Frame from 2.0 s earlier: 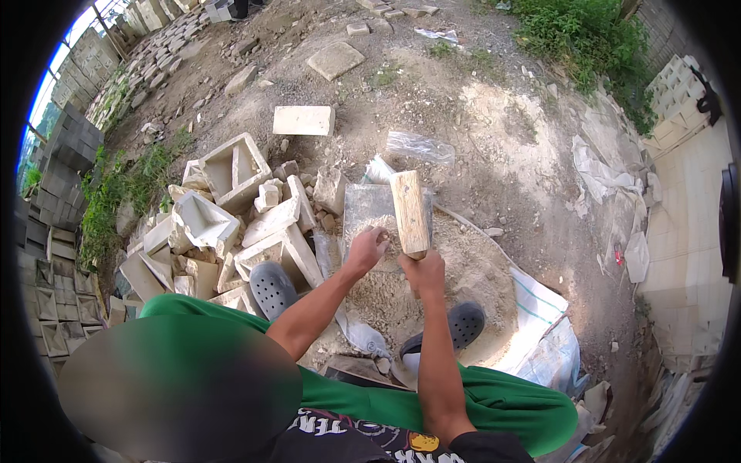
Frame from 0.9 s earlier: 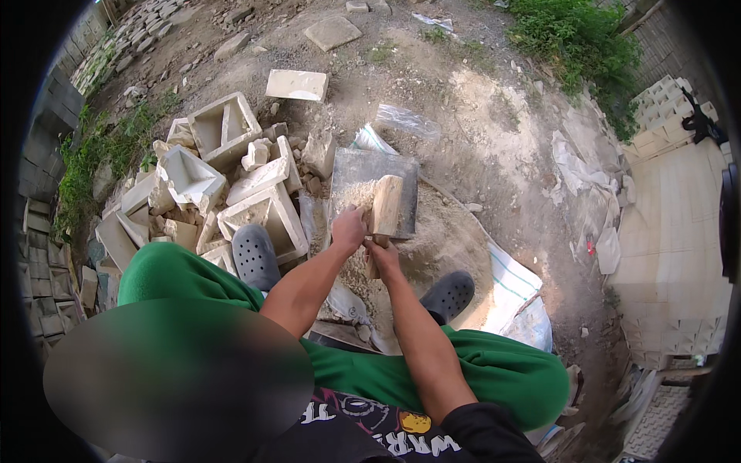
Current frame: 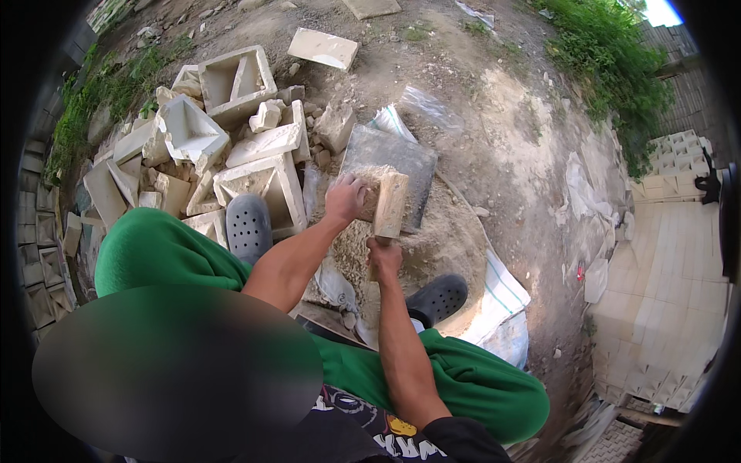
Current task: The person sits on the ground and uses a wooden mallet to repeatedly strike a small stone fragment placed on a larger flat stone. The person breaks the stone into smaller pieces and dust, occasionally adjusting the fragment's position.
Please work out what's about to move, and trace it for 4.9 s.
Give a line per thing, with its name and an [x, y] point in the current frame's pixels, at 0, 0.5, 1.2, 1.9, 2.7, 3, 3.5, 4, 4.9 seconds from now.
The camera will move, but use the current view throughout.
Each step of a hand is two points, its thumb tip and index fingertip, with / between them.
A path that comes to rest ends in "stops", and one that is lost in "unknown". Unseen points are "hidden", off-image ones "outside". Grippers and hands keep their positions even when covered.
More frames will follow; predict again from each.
wooden mallet: [390, 208] [406, 202] [391, 197] [403, 184] [387, 197] [401, 192] [425, 179] [408, 187] [444, 174]
left hand: [367, 189]/[366, 184] [376, 190]/[374, 186] [350, 179]/[349, 173] [361, 214]/[364, 195] [351, 212]/[345, 188] [368, 214]/[357, 188] [366, 188]/[363, 169] [357, 191]/[352, 168] [372, 190]/[370, 165]
right hand: [372, 237]/[375, 246] [379, 229]/[381, 237] [375, 231]/[378, 238] [383, 223]/[386, 228] [376, 229]/[381, 238] [381, 229]/[383, 234] [395, 215]/[396, 220] [382, 221]/[383, 230] [407, 208]/[407, 212]

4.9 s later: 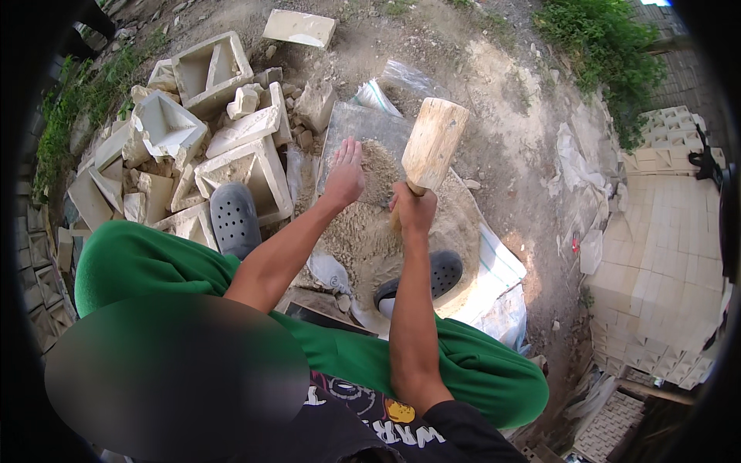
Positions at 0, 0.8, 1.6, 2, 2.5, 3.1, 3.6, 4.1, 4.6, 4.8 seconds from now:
wooden mallet: [432, 148] [361, 177] [378, 174] [416, 178] [498, 201] [490, 199] [501, 213] [434, 176] [434, 171] [456, 176]
flat dark gray stone slab: [370, 154] [370, 154] [371, 158] [367, 155] [381, 155] [451, 180] [398, 130] [365, 143] [378, 134] [379, 135]
left hand: [359, 169]/[355, 144] [325, 178]/[323, 158] [320, 171]/[318, 162] [325, 141]/[320, 153] [340, 137]/[332, 156] [414, 177]/[406, 179] [353, 114]/[349, 129] [325, 123]/[320, 129] [350, 102]/[336, 118] [351, 99]/[335, 112]
right hand: [395, 185]/[395, 189] [351, 215]/[361, 217] [362, 208]/[371, 213] [387, 213]/[387, 218] [460, 219]/[455, 223] [453, 225]/[448, 229] [462, 225]/[456, 227] [404, 211]/[403, 216] [401, 204]/[403, 208] [420, 204]/[422, 208]

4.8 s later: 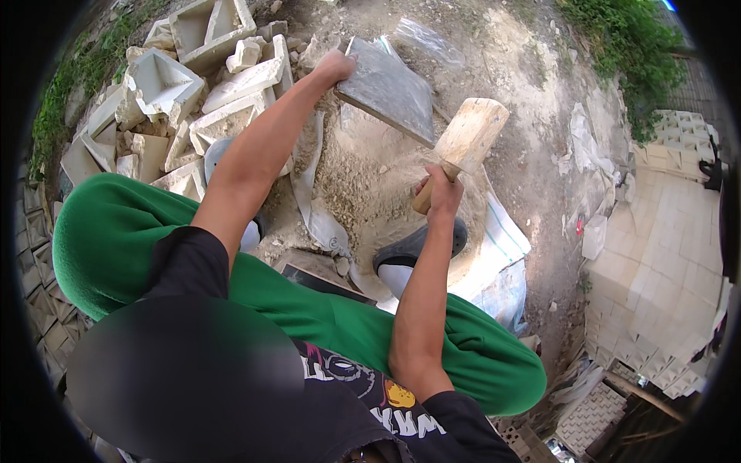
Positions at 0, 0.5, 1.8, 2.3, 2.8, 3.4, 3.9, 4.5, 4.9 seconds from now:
wooden mallet: [468, 139] [432, 134] [379, 115] [376, 109] [388, 111] [428, 132] [423, 133] [428, 112] [457, 86]
flat dark gray stone slab: [387, 91] [380, 97] [373, 113] stops
flat cream stone piece: [244, 84] [244, 84] [244, 84] [237, 85] [303, 36] [357, 125] [364, 128] [369, 116] [369, 113]
left hand: [359, 54]/[341, 67] [341, 85]/[334, 86] [312, 91]/[304, 69] [263, 83]/[260, 72] [273, 21]/[275, 26] [330, 122]/[315, 116] [340, 148]/[353, 98] [350, 135]/[362, 88] [343, 93]/[331, 71]
right hand: [428, 165]/[429, 169] [400, 166]/[404, 172] [357, 150]/[361, 157] [353, 148]/[356, 156] [369, 152]/[371, 157] [397, 162]/[395, 169] [392, 164]/[390, 168] [396, 153]/[399, 157] [390, 133]/[399, 126]

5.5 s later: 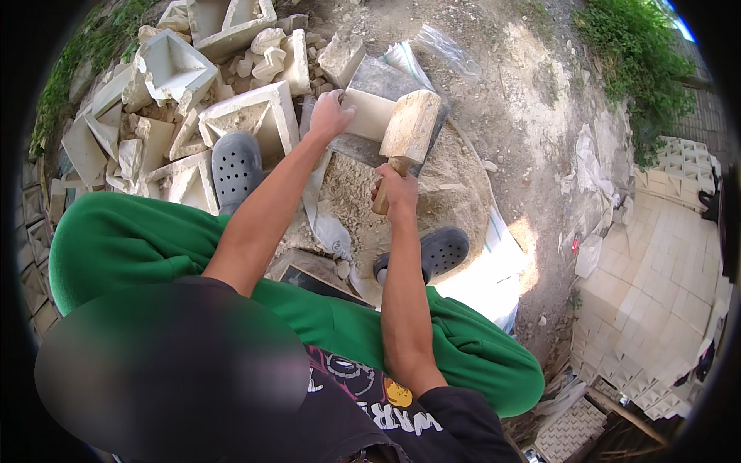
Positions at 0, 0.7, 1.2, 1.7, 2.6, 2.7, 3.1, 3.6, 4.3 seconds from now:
wooden mallet: [409, 131] [439, 150] [437, 148] [435, 148] [431, 145] [432, 144] [439, 142] [452, 114] [413, 131]
flat cream stone piece: [370, 116] [385, 119] [405, 128] [405, 128] [389, 140] [389, 142] [384, 123] [387, 125] [383, 117]
small cream stone fragment: hidden hidden [367, 108] [314, 111] [333, 117] stops
left hand: [356, 109]/[339, 91] [365, 111]/[342, 100] [355, 99]/[335, 83] [306, 92]/[294, 73] [386, 138]/[376, 124] [386, 136]/[375, 129] [374, 118]/[366, 95] [367, 143]/[389, 105] [366, 138]/[382, 97]
right hand: [381, 168]/[384, 173] [406, 177]/[407, 182] [406, 175]/[404, 182] [403, 177]/[400, 184] [397, 169]/[395, 175] [398, 170]/[397, 176] [406, 172]/[404, 177] [420, 160]/[420, 164] [384, 167]/[386, 173]

